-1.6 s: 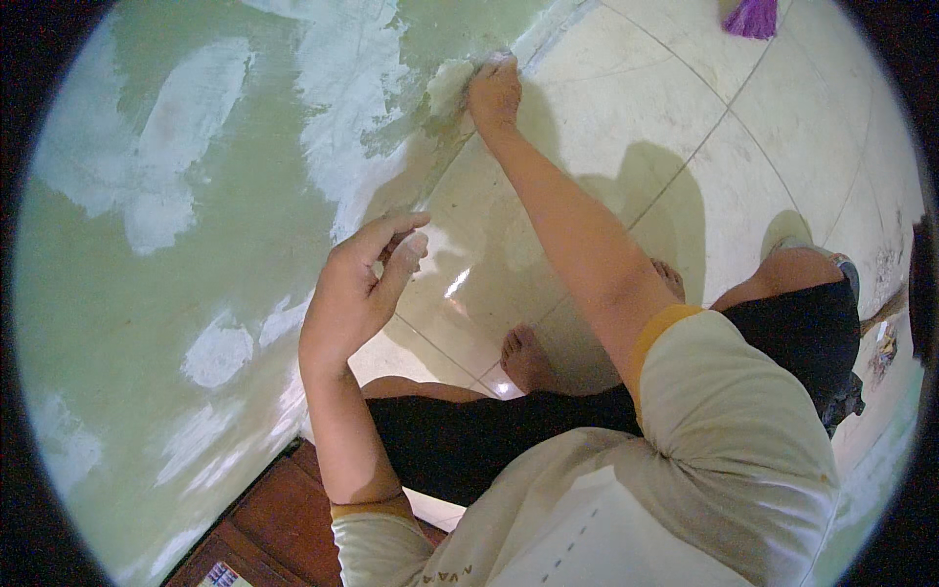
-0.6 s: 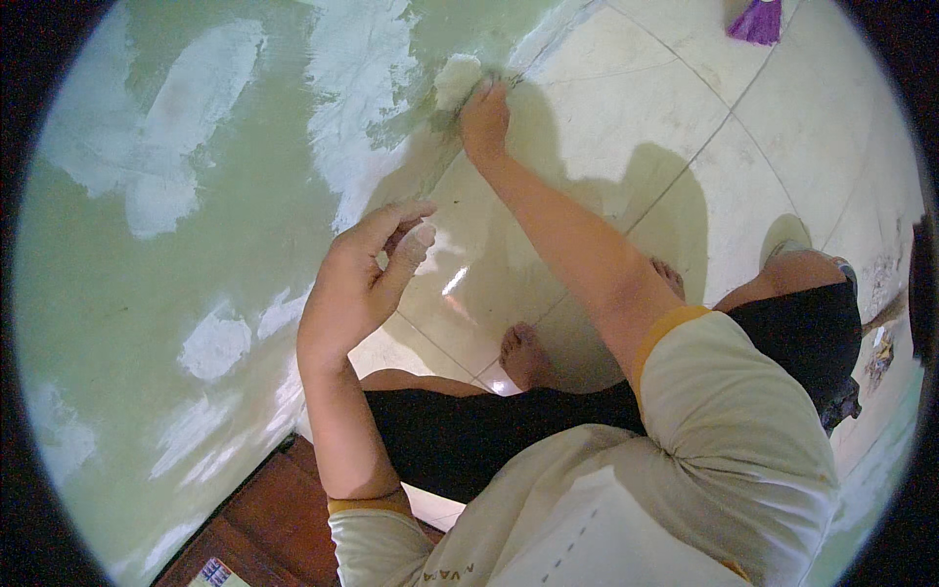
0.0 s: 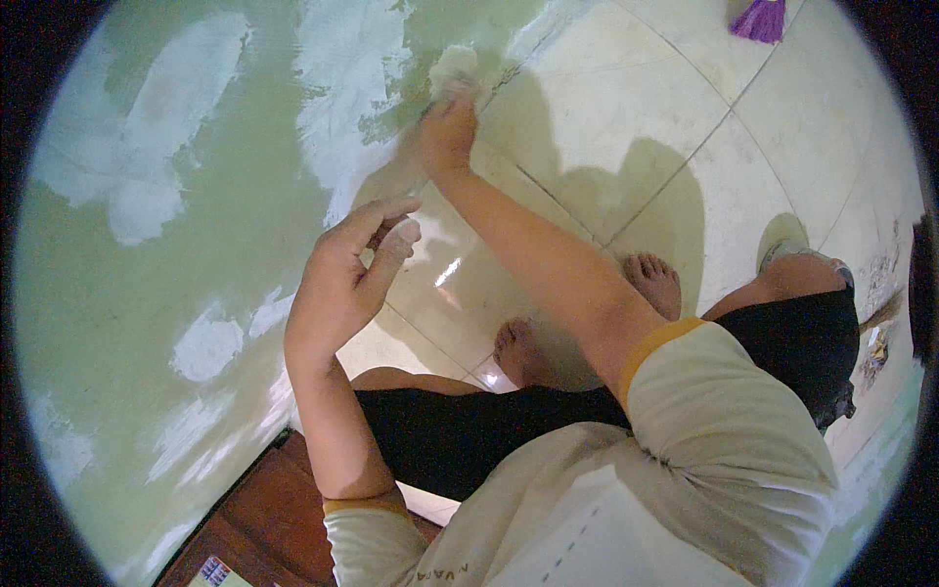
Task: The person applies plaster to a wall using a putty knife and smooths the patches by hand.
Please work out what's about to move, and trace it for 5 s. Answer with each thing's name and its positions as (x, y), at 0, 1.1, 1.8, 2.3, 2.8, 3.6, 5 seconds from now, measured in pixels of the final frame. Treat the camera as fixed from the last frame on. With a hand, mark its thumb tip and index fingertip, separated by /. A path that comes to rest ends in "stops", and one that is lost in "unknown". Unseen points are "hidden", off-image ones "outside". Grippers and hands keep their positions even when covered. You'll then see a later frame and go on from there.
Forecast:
dusty folded sandpaper: (449, 91) (439, 149) (417, 119) (454, 109) (438, 79) (464, 86) (458, 62)
right hand: (448, 90)/(449, 91) (439, 142)/(450, 139) (420, 117)/(423, 120) (450, 105)/(457, 105) (436, 88)/(444, 86) (445, 82)/(457, 75) (444, 72)/(453, 68)

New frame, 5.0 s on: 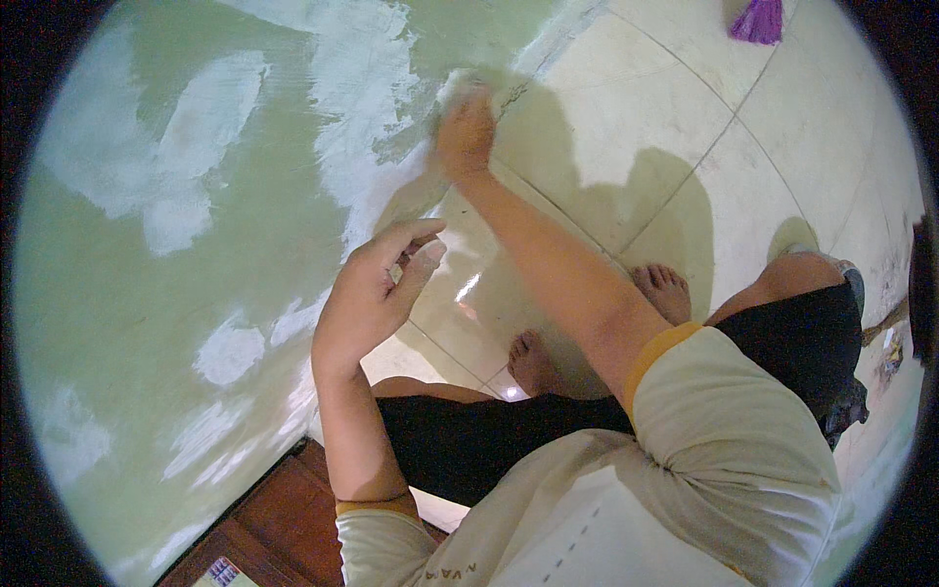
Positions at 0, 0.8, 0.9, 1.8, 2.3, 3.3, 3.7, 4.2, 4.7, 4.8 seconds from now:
dusty folded sandpaper: (464, 88) (499, 65) (496, 64) (499, 46) (473, 52) (485, 70) (468, 119) (472, 159) (483, 123) (474, 127)
right hand: (450, 98)/(459, 94) (491, 62)/(498, 64) (493, 62)/(500, 65) (483, 52)/(492, 48) (443, 71)/(453, 67) (469, 79)/(478, 78) (472, 106)/(475, 111) (466, 158)/(474, 162) (494, 104)/(508, 104) (489, 98)/(504, 100)

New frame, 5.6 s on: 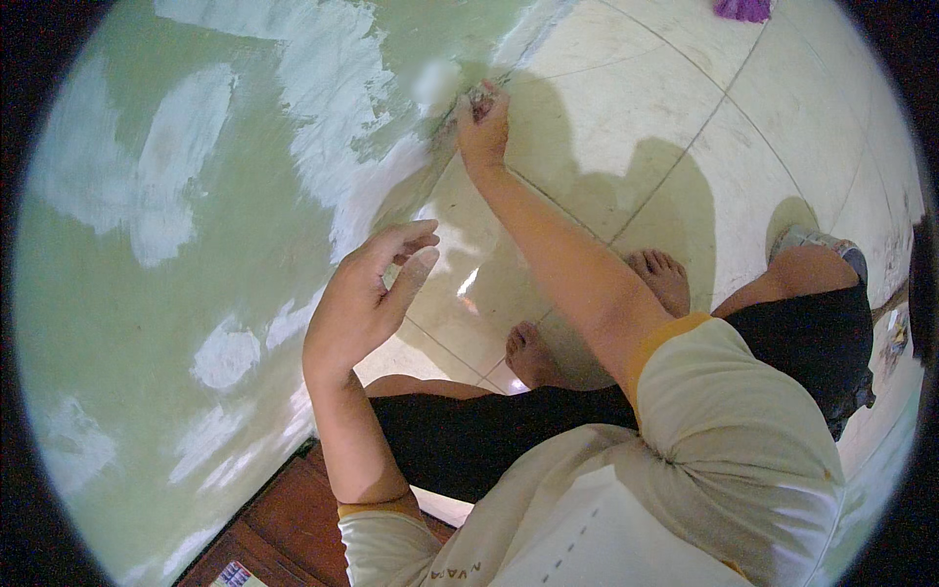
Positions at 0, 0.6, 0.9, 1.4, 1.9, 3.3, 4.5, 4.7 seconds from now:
dusty folded sandpaper: (475, 103) (438, 123) (474, 68) (463, 68) (451, 103) (445, 117) (433, 138) (487, 58)
left hand: (428, 258)/(430, 234) (427, 271)/(425, 237) (415, 268)/(416, 236) (416, 255)/(416, 225) (431, 249)/(429, 219) (438, 248)/(439, 219) (438, 243)/(441, 214) (430, 249)/(434, 220)
right hand: (462, 98)/(479, 93) (439, 113)/(439, 123) (485, 48)/(484, 52) (471, 56)/(470, 64) (460, 90)/(459, 99) (450, 103)/(452, 107) (440, 118)/(439, 126) (489, 48)/(486, 60)

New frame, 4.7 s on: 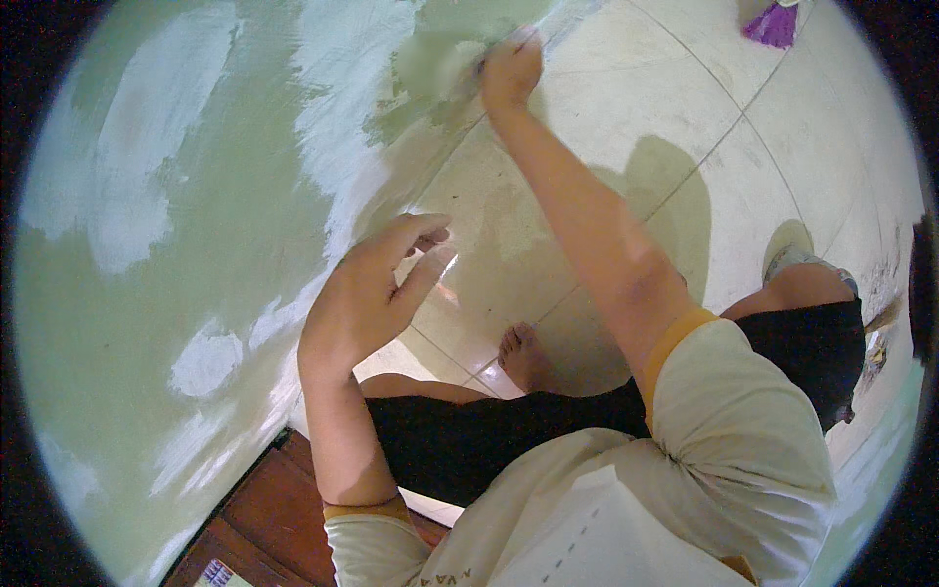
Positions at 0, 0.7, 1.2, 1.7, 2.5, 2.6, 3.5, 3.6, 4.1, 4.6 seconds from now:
dusty folded sandpaper: (502, 48) (458, 68) (496, 45) (434, 127) (504, 71) (482, 100) (545, 32) (493, 78) (474, 96) (486, 89)
left hand: (440, 256)/(444, 224) (451, 268)/(451, 232) (438, 258)/(442, 222) (445, 265)/(446, 227) (435, 271)/(432, 230) (450, 255)/(448, 217) (446, 260)/(445, 224) (459, 257)/(456, 223) (462, 255)/(460, 219) (455, 252)/(460, 214)
right hand: (506, 39)/(500, 50) (461, 65)/(462, 73) (508, 31)/(503, 41) (442, 119)/(436, 131) (518, 51)/(511, 60) (498, 79)/(496, 86) (546, 27)/(546, 29) (503, 63)/(500, 68) (489, 77)/(485, 85) (494, 73)/(497, 75)

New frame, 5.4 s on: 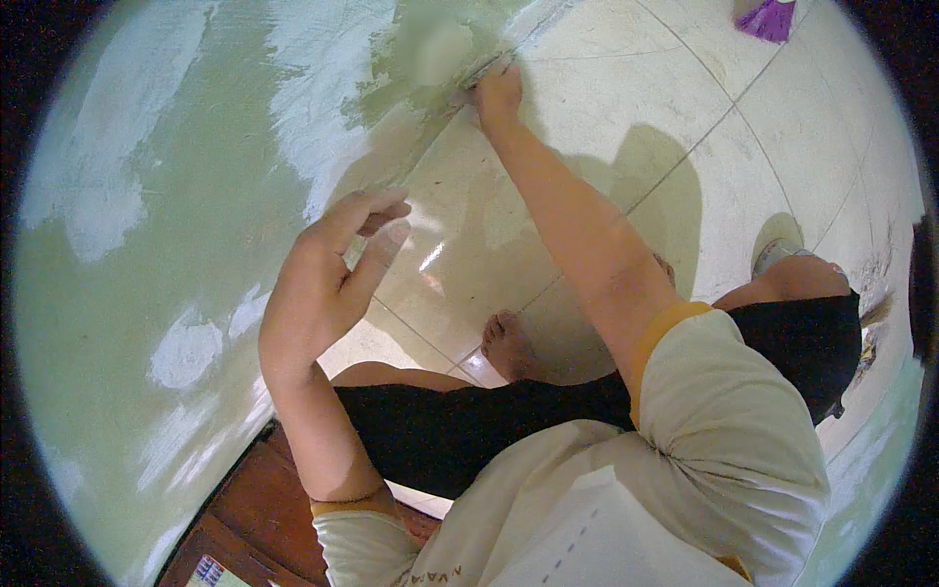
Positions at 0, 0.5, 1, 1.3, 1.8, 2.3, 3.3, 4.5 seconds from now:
dusty folded sandpaper: (483, 76) (451, 113) (526, 61) (451, 108) (329, 152) outside outside outside
left hand: (396, 238)/(398, 204) (371, 183)/(381, 176) (368, 179)/(373, 166) (385, 175)/(345, 123) (304, 160)/(303, 159) (238, 176)/(261, 154) (383, 168)/(391, 168) (425, 167)/(432, 151)
right hand: (486, 64)/(480, 72) (453, 102)/(459, 106) (540, 30)/(514, 30) (439, 36)/(409, 54) (320, 150)/(291, 126) outside outside outside

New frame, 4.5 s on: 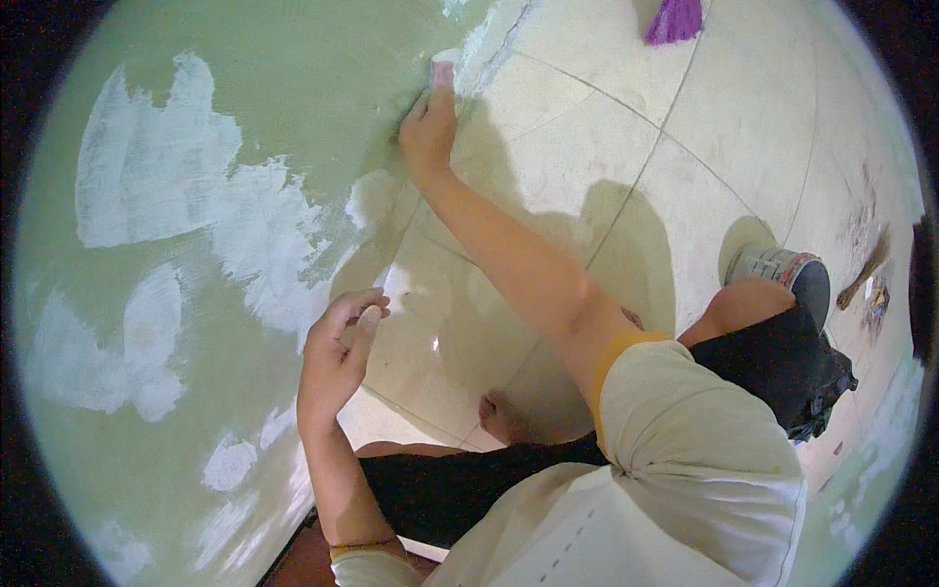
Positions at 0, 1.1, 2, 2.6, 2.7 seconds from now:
dusty folded sandpaper: (439, 73) (462, 84) (440, 122) (435, 132) (428, 132)
left hand: (375, 315)/(379, 298) (373, 352)/(380, 326) (375, 380)/(375, 346) (387, 390)/(381, 356) (385, 403)/(383, 370)
right hand: (433, 90)/(447, 60) (448, 103)/(461, 77) (429, 138)/(439, 118) (434, 145)/(438, 135) (432, 143)/(436, 127)

